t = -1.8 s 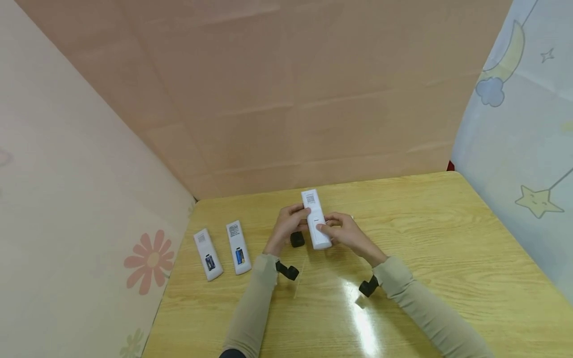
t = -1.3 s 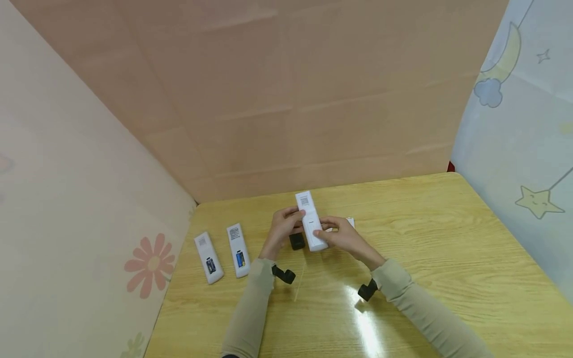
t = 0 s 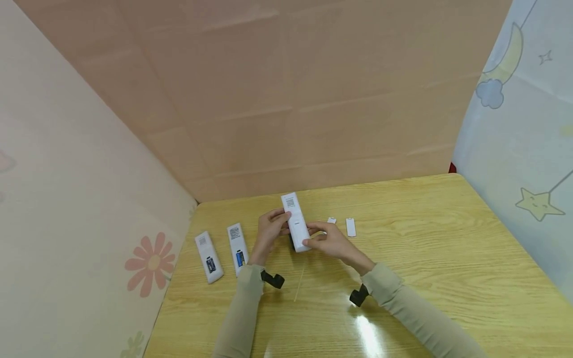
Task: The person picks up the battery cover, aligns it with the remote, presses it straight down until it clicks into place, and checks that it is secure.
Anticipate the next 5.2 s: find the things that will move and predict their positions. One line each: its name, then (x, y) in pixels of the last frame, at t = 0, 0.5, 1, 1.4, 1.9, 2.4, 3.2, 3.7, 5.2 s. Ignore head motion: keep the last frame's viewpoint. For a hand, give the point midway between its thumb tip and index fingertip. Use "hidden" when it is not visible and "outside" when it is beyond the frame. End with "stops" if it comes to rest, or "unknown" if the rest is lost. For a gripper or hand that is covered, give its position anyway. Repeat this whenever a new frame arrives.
white remote control: (296, 222) (290, 225) (286, 228) (282, 229) (276, 232) (273, 235) (272, 238) stops
left hand: (293, 212) (288, 215) (282, 218) (278, 219) (272, 223) (269, 225) (268, 230) (269, 231) (264, 231)
right hand: (309, 236) (302, 239) (298, 242) (293, 244) (288, 245) (285, 247) (283, 250) (282, 251) (287, 247)

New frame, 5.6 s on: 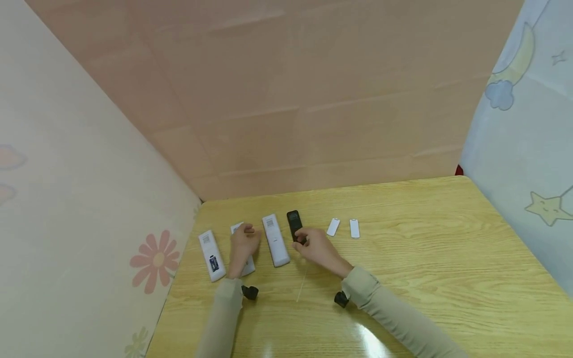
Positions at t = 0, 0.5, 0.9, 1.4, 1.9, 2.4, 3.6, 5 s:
left hand: (259, 230) (248, 232) (239, 235) (240, 244) stops
right hand: (298, 243) (305, 237) (314, 234) (325, 231) (337, 228) (349, 225) (359, 225) (364, 224)

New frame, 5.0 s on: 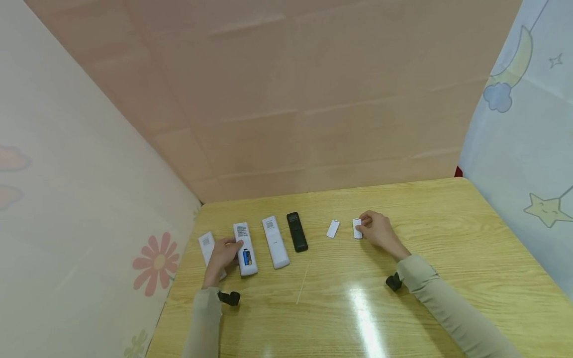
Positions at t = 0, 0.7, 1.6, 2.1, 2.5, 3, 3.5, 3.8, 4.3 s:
white remote control with blue batteries: (245, 249) (248, 246) (250, 245) (252, 242) (255, 240) (260, 238) (264, 236) (268, 235) (275, 231)
white battery cover: (357, 229) (361, 226) (356, 224) (352, 224) (348, 225) (343, 226) (340, 226) stops
left hand: (242, 243) (244, 239) (245, 237) (246, 234) (250, 232) (257, 230) (262, 228) (266, 227) (274, 221)
right hand: (364, 225) (367, 221) (361, 218) (358, 218) (354, 219) (350, 220) (345, 220) stops

